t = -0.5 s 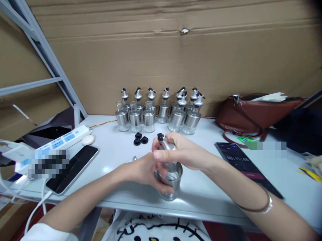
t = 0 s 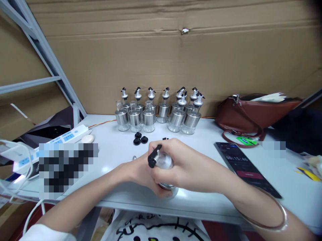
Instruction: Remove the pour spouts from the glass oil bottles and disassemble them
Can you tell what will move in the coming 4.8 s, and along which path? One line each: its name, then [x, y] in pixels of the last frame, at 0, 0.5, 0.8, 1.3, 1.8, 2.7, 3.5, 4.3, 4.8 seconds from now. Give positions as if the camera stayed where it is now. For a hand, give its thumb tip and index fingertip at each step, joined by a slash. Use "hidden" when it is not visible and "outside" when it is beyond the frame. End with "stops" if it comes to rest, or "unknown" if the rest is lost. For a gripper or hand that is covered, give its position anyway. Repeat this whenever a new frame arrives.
glass oil bottle with steel sleeve: [169, 187] [169, 174] [166, 171] [161, 143] [165, 118] stops
silver pour spout: [161, 159] [185, 137] [177, 136] [182, 116] [176, 103] [163, 142] [161, 150] [154, 146] [154, 147]
black spout lever: [154, 155] [192, 128] [176, 130] [184, 108] [176, 98] [160, 137] [165, 143] [176, 140] [173, 141]
right hand: [154, 171]/[158, 172] [154, 139]/[165, 146] [172, 161]/[166, 141] [165, 131]/[172, 117] [166, 109]/[171, 103] [156, 148]/[160, 142] [163, 150]/[164, 143] [180, 141]/[176, 143] unknown

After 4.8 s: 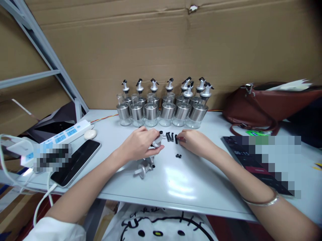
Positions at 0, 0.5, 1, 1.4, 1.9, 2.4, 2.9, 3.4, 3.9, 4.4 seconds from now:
silver pour spout: [157, 141] [160, 140] [163, 141] [162, 141] [160, 137] [161, 137] [161, 139] [163, 142] [166, 139] [165, 142]
small black spout cap: [161, 133] [164, 132] [169, 134] [171, 137] [179, 138] [179, 152] stops
left hand: [163, 145]/[155, 144] [161, 145]/[160, 141] [164, 147]/[163, 142] [161, 142]/[162, 137] [162, 142]/[159, 135] [164, 143]/[160, 135] [163, 143]/[160, 136] [164, 148]/[164, 140] [164, 144]/[163, 137] [160, 143]/[160, 142]

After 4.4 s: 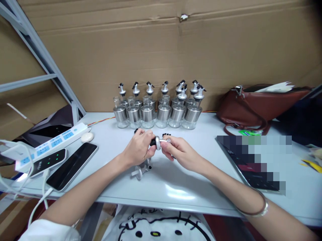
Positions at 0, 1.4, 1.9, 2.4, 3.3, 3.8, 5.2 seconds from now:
silver pour spout: [160, 143] [172, 125] [163, 135] [153, 147] [145, 153] [146, 156] hidden
black rubber stopper: [153, 141] [132, 127] [133, 133] hidden hidden [130, 135] [130, 135]
left hand: [155, 144]/[156, 143] [130, 127]/[134, 126] [129, 134]/[135, 133] [130, 134]/[135, 137] [148, 137]/[146, 130] [143, 185]/[162, 146] [155, 138]/[151, 149]
right hand: [160, 142]/[168, 156] [178, 130]/[171, 126] [165, 139]/[166, 139] [157, 152]/[155, 150] [154, 167]/[146, 156] [154, 168]/[148, 160] [163, 141]/[160, 146]

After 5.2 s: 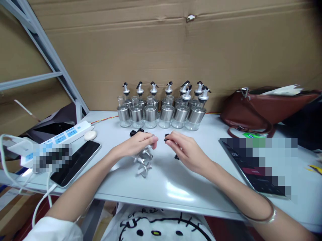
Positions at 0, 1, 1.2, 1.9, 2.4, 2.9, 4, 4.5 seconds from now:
left hand: [159, 138]/[154, 149] [142, 181]/[159, 162] [142, 181]/[155, 165] [150, 179]/[155, 162] [150, 179]/[155, 161] [149, 178]/[155, 161] stops
right hand: [166, 141]/[163, 146] [175, 148]/[174, 150] [173, 148]/[174, 153] [184, 158]/[172, 155] [182, 155]/[173, 157] [181, 158]/[174, 157] stops

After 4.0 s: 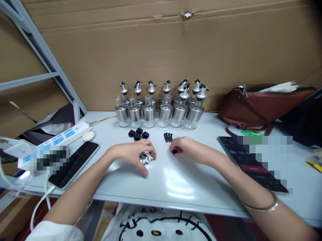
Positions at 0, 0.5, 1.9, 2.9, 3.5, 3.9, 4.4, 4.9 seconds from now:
glass oil bottle with steel sleeve: [179, 113] [179, 113] [178, 114] [168, 119] [156, 137] [160, 150] [162, 163] [164, 157]
silver pour spout with black lever: [185, 93] [185, 93] [184, 93] [178, 88] [162, 105] [162, 106] [155, 109] [157, 109]
pile of silver spout bodies: [146, 157] [146, 158] [135, 154] stops
left hand: [147, 177]/[154, 161] [147, 176]/[154, 161] [150, 134]/[156, 128] [155, 134]/[149, 116] [165, 148]/[158, 127] [165, 166]/[168, 150] [154, 174]/[175, 157] [169, 173]/[176, 154]
right hand: [179, 153]/[172, 155] [178, 155]/[171, 155] [178, 97]/[185, 90] [169, 92]/[172, 81] [148, 107]/[154, 106] [147, 116]/[160, 108] [153, 111]/[154, 118] [143, 108]/[149, 114]

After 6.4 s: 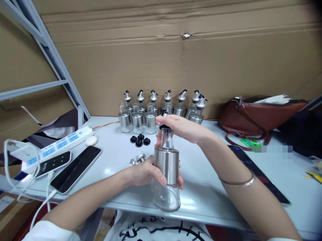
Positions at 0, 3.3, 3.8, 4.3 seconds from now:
glass oil bottle with steel sleeve: [167, 171] [180, 121] stops
silver pour spout with black lever: [165, 118] [174, 133] [176, 133] [172, 137]
right hand: [151, 117]/[160, 132] [167, 136]/[169, 126] [169, 135]/[168, 128] [167, 138]/[167, 135]

